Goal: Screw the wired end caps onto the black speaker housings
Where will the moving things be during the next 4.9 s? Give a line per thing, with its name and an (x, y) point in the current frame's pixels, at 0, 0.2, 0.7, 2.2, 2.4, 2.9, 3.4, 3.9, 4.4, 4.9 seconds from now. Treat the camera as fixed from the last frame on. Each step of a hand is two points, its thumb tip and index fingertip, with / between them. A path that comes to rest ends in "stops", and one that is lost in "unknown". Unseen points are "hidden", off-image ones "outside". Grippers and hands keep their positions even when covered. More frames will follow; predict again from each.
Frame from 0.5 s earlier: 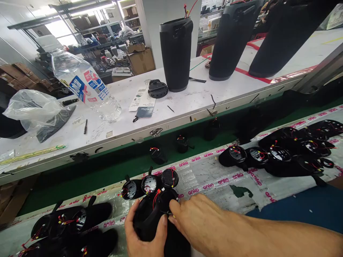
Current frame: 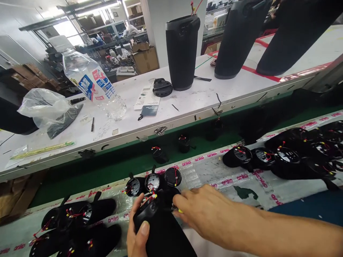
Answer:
yellow and black utility knife: (181, 211) (190, 203) (212, 187) (220, 194) (218, 190) (215, 182) (223, 182) (194, 192) (225, 181) (198, 159)
black speaker housing with wires: (163, 228) (165, 229) (166, 230) (162, 222) (164, 230) (165, 232) (169, 229) (168, 225) (209, 188) (186, 187)
left hand: (145, 215)/(141, 195) (147, 213)/(146, 194) (154, 215)/(148, 193) (162, 210)/(146, 199) (151, 220)/(146, 196) (154, 224)/(152, 193) (164, 221)/(158, 192) (153, 218)/(154, 189) (211, 202)/(209, 172) (199, 190)/(196, 178)
right hand: (178, 215)/(183, 216) (174, 216)/(178, 212) (187, 206)/(180, 208) (195, 228)/(190, 224) (175, 215)/(180, 212) (172, 216)/(178, 208) (188, 208)/(185, 209) (183, 198)/(180, 196) (211, 178)/(210, 181) (191, 158)/(191, 162)

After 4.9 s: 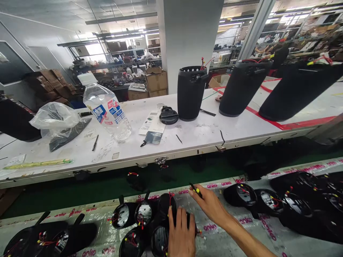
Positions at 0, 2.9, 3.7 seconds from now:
yellow and black utility knife: (198, 192) (188, 235) outside
black speaker housing with wires: (181, 223) hidden (186, 230)
black speaker housing with wires: (136, 181) outside outside
right hand: (190, 189)/(190, 194) outside/(185, 255) outside

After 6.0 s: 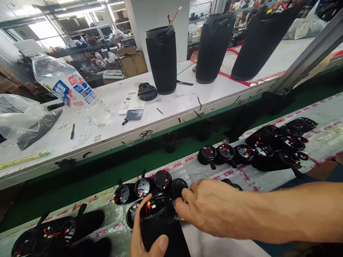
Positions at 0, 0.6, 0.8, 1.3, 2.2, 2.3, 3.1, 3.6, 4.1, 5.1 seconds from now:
yellow and black utility knife: (225, 184) (181, 205) hidden hidden hidden (184, 208) (184, 194) (179, 213) (179, 212) (180, 209)
black speaker housing with wires: (162, 227) (163, 228) (164, 227) (166, 229) (164, 230) (162, 230) (166, 228) (157, 234) (160, 237) (162, 231)
left hand: (163, 228)/(151, 197) (152, 226)/(151, 194) (156, 226)/(151, 194) (166, 225)/(153, 192) (168, 223)/(149, 196) (161, 225)/(147, 196) (150, 224)/(163, 196) (156, 235)/(154, 198) (163, 231)/(152, 200) (156, 228)/(152, 198)
right hand: (196, 209)/(191, 214) (183, 204)/(182, 203) (195, 205)/(186, 211) (190, 207)/(186, 214) (185, 213)/(185, 215) (175, 215)/(180, 210) (169, 196)/(174, 198) (173, 218)/(177, 216) (189, 210)/(184, 220) (175, 214)/(182, 209)

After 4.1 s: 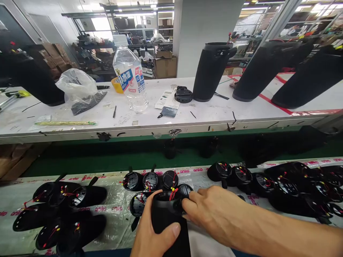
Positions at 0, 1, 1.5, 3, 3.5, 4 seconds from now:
yellow and black utility knife: (191, 210) (191, 208) hidden hidden (234, 201) (236, 202)
black speaker housing with wires: (169, 226) (170, 222) (170, 222) (167, 222) (168, 222) (167, 217)
left hand: (177, 221)/(164, 192) (169, 216)/(163, 190) (176, 217)/(161, 191) (173, 215)/(155, 189) (173, 214)/(156, 189) (172, 210)/(155, 188)
right hand: (199, 213)/(195, 220) (185, 211)/(192, 209) (184, 211)/(191, 210) (188, 214)/(188, 216) (199, 215)/(190, 215) (206, 219)/(201, 224)

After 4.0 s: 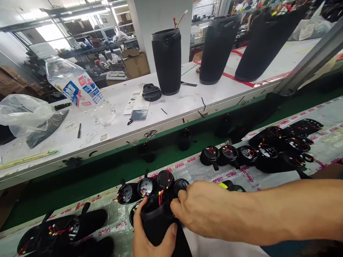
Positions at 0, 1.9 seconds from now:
yellow and black utility knife: (223, 187) (208, 216)
black speaker housing with wires: (162, 224) (188, 217)
left hand: (166, 216)/(147, 198) (182, 211)/(177, 192)
right hand: (199, 212)/(195, 220) (205, 222)/(209, 216)

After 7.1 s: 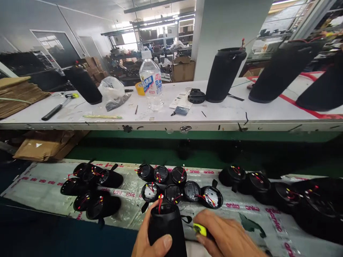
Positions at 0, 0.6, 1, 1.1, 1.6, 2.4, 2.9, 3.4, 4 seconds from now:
yellow and black utility knife: (200, 229) (194, 241) (196, 246) (196, 247) (198, 250) (198, 227) (196, 232) (200, 223) (193, 238)
black speaker housing with wires: (167, 231) (172, 242) (172, 243) (173, 244) (174, 246) (173, 240) (172, 239) (170, 239) (169, 240)
left hand: (165, 232)/(162, 201) (178, 243)/(164, 205) (177, 243)/(163, 207) (177, 243)/(163, 207) (178, 248)/(163, 209) (178, 231)/(162, 205) (160, 245)/(163, 208) (164, 250)/(175, 208) (172, 238)/(161, 207)
right hand: (201, 231)/(195, 231) (206, 242)/(196, 244) (220, 250)/(201, 246) (219, 249)/(201, 246) (218, 253)/(205, 252) (198, 232)/(198, 231) (183, 228)/(178, 210) (188, 210)/(187, 212) (188, 239)/(192, 245)

